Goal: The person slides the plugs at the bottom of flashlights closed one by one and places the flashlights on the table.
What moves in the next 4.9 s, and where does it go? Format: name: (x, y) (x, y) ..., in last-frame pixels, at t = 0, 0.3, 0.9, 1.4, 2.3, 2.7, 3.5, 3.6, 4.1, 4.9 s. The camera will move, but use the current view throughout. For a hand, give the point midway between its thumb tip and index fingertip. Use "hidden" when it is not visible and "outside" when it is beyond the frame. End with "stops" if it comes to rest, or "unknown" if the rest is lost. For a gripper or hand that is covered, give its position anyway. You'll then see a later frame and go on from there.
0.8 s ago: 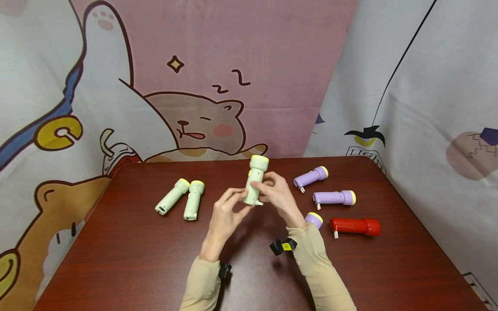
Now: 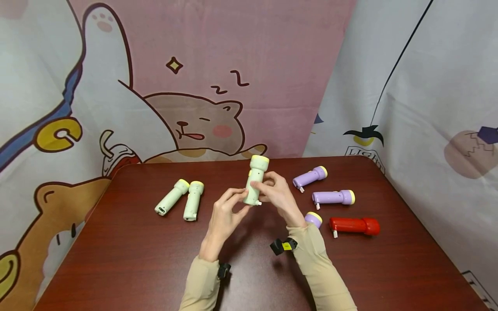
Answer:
pale green flashlight: (255, 181) (256, 180) (254, 181) (250, 181) (236, 181) (216, 194) (216, 199) stops
purple flashlight: (311, 225) (311, 225) (311, 225) (311, 225) (311, 225) (311, 225) (311, 225) (311, 225) (311, 225) (304, 236)
left hand: (252, 200) (252, 200) (250, 200) (248, 200) (222, 193) (202, 190) (209, 190) (211, 190) (225, 193) (258, 206)
right hand: (257, 182) (257, 182) (255, 182) (252, 183) (236, 182) (216, 196) (218, 200) (220, 198) (256, 199) (311, 226)

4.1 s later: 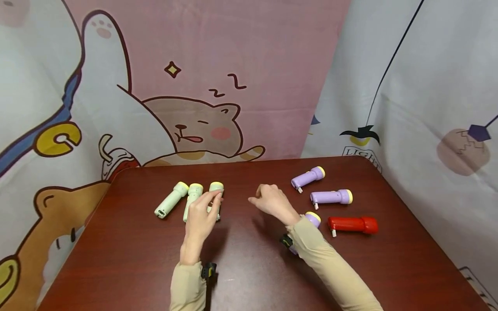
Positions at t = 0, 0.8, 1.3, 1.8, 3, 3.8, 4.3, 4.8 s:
purple flashlight: (307, 227) (302, 234) (298, 230) (293, 213) (276, 190) (273, 185) stops
left hand: (224, 194) (257, 207) (268, 214) (269, 215) (269, 208) stops
right hand: (255, 200) (310, 226) (303, 229) (295, 213) (277, 188) (273, 184) stops

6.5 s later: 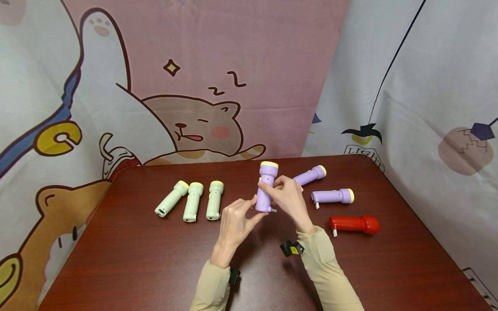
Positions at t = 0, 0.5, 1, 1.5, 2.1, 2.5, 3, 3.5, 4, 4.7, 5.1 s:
purple flashlight: (265, 187) (266, 188) (266, 188) (266, 188) (266, 189) (266, 189) (267, 189) (266, 189) (261, 190) (241, 192) (234, 196)
left hand: (265, 207) (265, 207) (265, 208) (263, 208) (264, 208) (264, 208) (263, 207) (262, 207) (258, 210) (244, 216) (240, 217)
right hand: (269, 188) (269, 189) (269, 189) (268, 189) (268, 190) (268, 189) (269, 189) (268, 190) (262, 190) (241, 192) (234, 198)

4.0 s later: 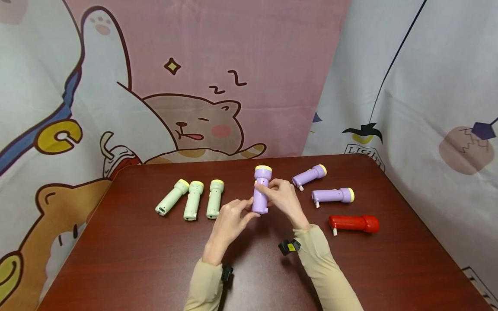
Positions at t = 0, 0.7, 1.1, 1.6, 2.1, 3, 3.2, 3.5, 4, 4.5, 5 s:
purple flashlight: (261, 189) (241, 191) (234, 195) stops
red flashlight: (354, 223) (354, 223) (354, 223) (354, 223) (354, 223) (354, 223) (354, 223) (352, 221) (349, 215) (348, 210) (348, 197)
left hand: (259, 209) (245, 214) (240, 216) (243, 214) (249, 213) (259, 213) (259, 213) stops
right hand: (263, 189) (242, 191) (234, 197) (235, 197) (248, 188) (353, 203) (359, 209) (358, 219) (357, 214) (354, 211) (351, 202)

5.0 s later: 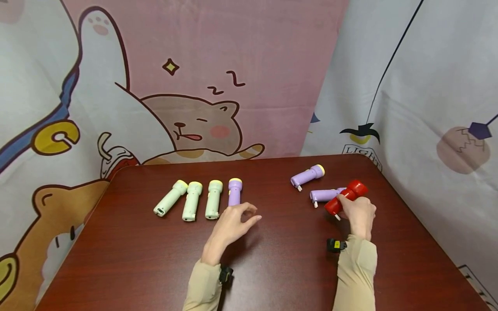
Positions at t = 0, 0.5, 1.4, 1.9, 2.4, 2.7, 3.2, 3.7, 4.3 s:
red flashlight: (346, 197) (324, 186) (280, 182) (267, 185) (264, 185) stops
left hand: (261, 215) (262, 214) (261, 205) stops
right hand: (349, 202) (325, 190) (282, 187) (269, 189) (267, 189) stops

